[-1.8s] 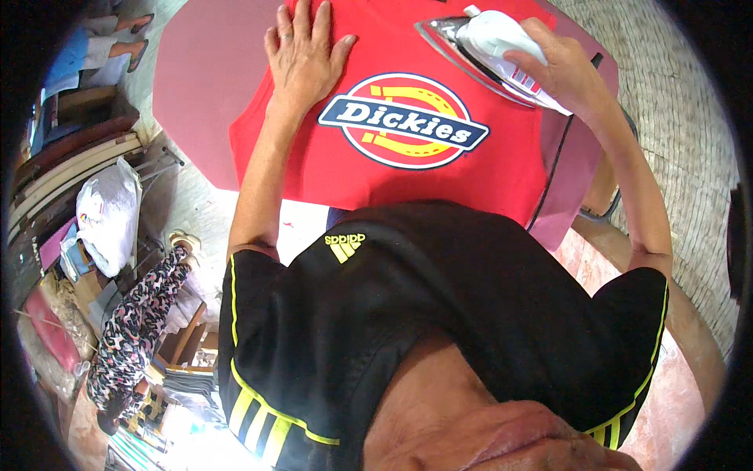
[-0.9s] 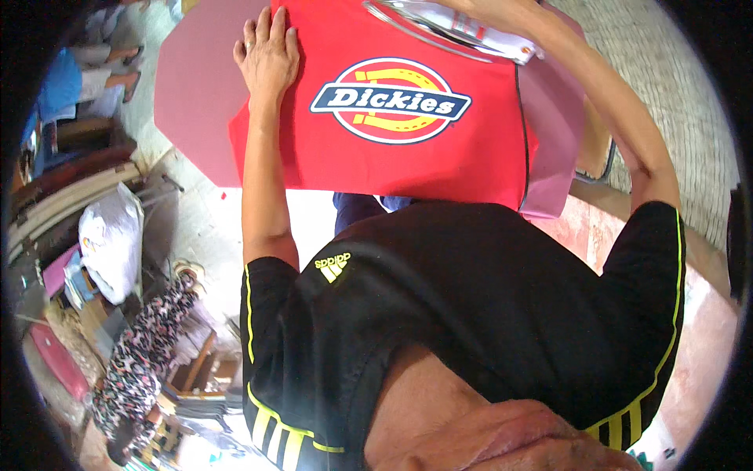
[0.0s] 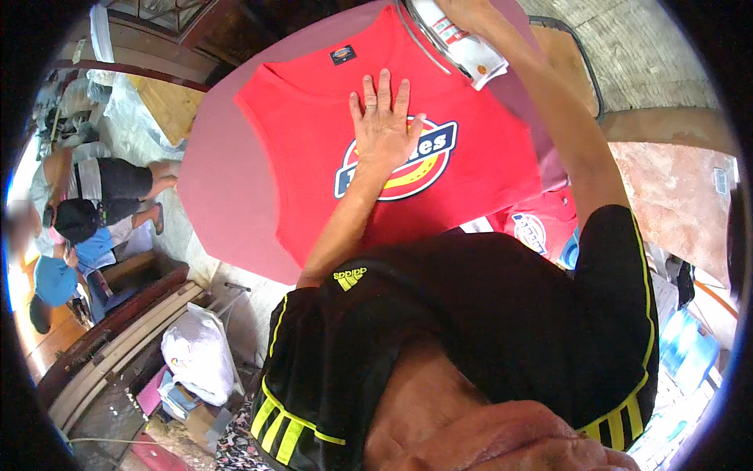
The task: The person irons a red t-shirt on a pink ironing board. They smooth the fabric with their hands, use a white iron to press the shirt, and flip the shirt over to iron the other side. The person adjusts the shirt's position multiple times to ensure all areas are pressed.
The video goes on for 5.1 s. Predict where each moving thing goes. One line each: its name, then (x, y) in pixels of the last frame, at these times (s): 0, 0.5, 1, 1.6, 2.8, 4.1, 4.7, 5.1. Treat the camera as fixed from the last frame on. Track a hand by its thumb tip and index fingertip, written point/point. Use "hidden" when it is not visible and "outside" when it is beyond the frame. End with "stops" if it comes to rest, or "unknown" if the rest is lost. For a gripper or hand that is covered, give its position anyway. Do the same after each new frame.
white clothes iron: (453, 41) (452, 57) (457, 56) (490, 93) (458, 231) (259, 203) (558, 133) (587, 75)
left hand: (423, 115)/(406, 79) (424, 114)/(397, 78) (425, 118)/(407, 82) (420, 112)/(406, 78) (335, 212)/(301, 199) (277, 245)/(268, 230) (287, 227)/(269, 216) (277, 231)/(261, 223)
right hand: outside outside/(448, 2) outside (463, 48)/(473, 40) (458, 244)/(456, 213) (246, 151)/(262, 150) (574, 89)/(570, 101) (591, 42)/(590, 57)

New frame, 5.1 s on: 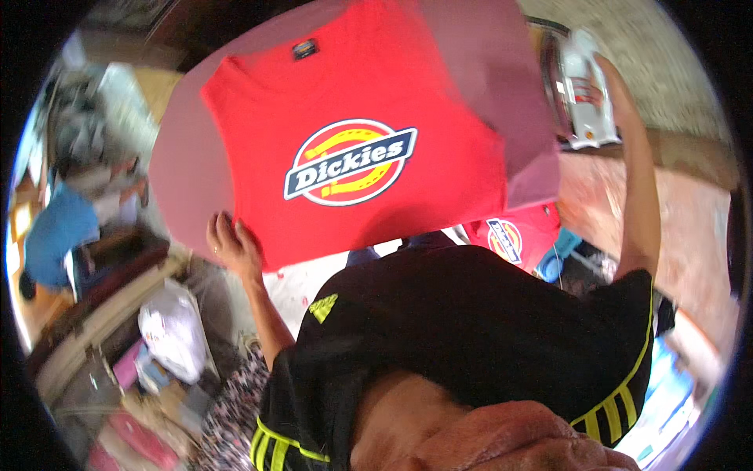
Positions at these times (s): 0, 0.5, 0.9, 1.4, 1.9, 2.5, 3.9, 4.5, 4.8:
white clothes iron: (582, 88) (573, 90) (583, 109) stops
red Dickies sleeveless shirt: (351, 153) (350, 156) (351, 158) (351, 157) (485, 329) (528, 266) (504, 232) (507, 231) (501, 233)
left hand: (236, 224)/(222, 215) (236, 223)/(221, 220) (248, 236)/(242, 244) (231, 237)/(230, 239) (249, 285)/(242, 264) (531, 175)/(538, 173) (494, 181)/(489, 170) (509, 157)/(505, 148) (505, 173)/(503, 163)
right hand: (593, 54)/(590, 70) (583, 66)/(603, 58) (506, 153)/(518, 151) (490, 141)/(504, 142) (557, 341)/(562, 337) (591, 332)/(593, 329) (512, 287)/(516, 283) (531, 265)/(534, 261) (545, 235)/(549, 229)

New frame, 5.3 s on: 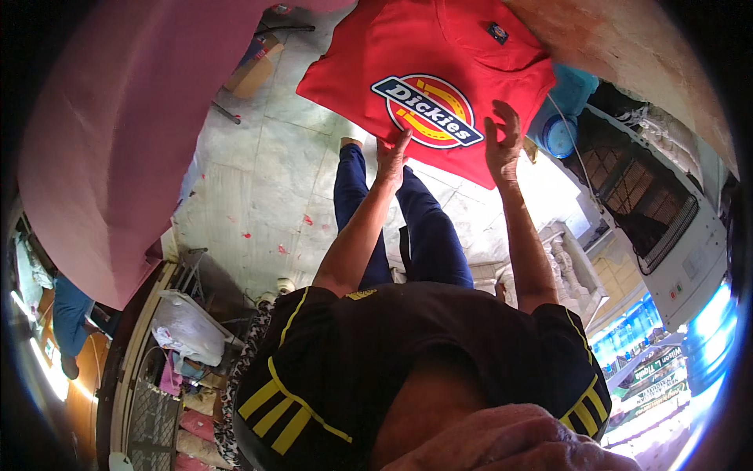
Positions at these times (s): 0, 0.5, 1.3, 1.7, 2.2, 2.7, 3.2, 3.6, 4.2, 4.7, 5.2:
red Dickies sleeveless shirt: (433, 88) (433, 89) (436, 84) (407, 70) stops
red Dickies sleeveless shirt: hidden hidden hidden hidden hidden hidden (105, 286) (105, 286) (117, 167) (108, 180) (67, 316)
left hand: (408, 132)/(386, 123) (418, 133)/(404, 116) (410, 133)/(400, 119) (342, 163)/(325, 146) (99, 250)/(84, 240) (78, 246)/(71, 252) (75, 249)/(68, 256) (90, 260)/(84, 257) (137, 197)/(142, 197) (126, 202)/(129, 194) (62, 308)/(61, 305)
right hand: (486, 119)/(493, 102) (463, 117)/(467, 99) (471, 115)/(474, 97) (426, 164)/(420, 157) (93, 114)/(73, 117) (63, 145)/(43, 133) unknown

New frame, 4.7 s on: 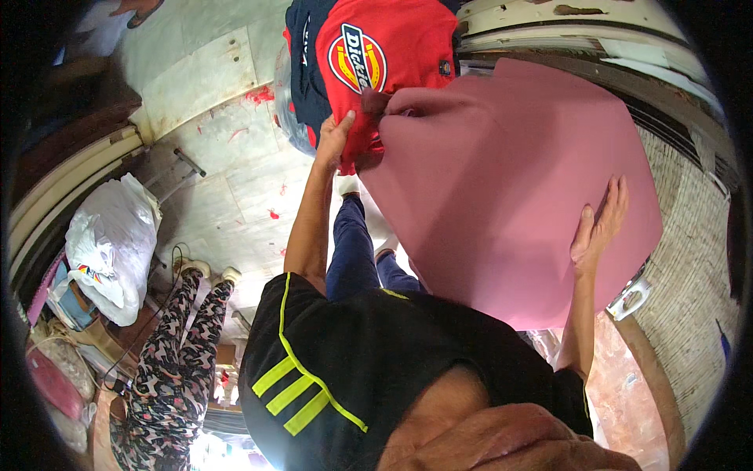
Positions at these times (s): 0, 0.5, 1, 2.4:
red Dickies sleeveless shirt: (376, 61) (296, 235) outside (597, 259)
left hand: (351, 112)/(355, 106) (235, 92)/(251, 69) outside (515, 284)/(530, 279)
right hand: (586, 204)/(613, 176) (580, 183)/(609, 164) (610, 453)/(629, 455) (584, 284)/(594, 279)

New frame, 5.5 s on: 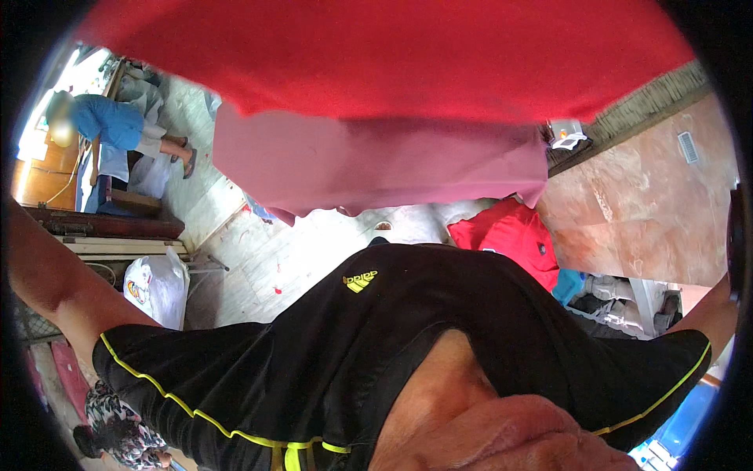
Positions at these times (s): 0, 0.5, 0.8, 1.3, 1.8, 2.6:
red Dickies sleeveless shirt: (382, 53) (393, 93) (397, 112) (403, 137) (399, 126) (398, 117)

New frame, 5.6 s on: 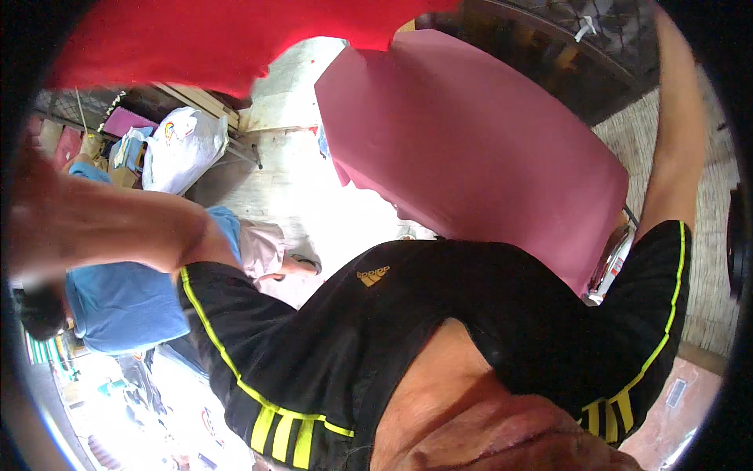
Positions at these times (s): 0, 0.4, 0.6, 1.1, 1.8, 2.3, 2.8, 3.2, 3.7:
red Dickies sleeveless shirt: (200, 38) (497, 149) (490, 166) (503, 169) (485, 144) (480, 153) (476, 146) (488, 155) (488, 139)
right hand: (640, 6)/(635, 2) (624, 118)/(621, 111) (620, 126)/(621, 121) (629, 129)/(638, 123) (550, 247)/(577, 238) (561, 256)/(582, 245) (559, 255)/(580, 244) (561, 265)/(583, 252) (560, 267)/(582, 255)

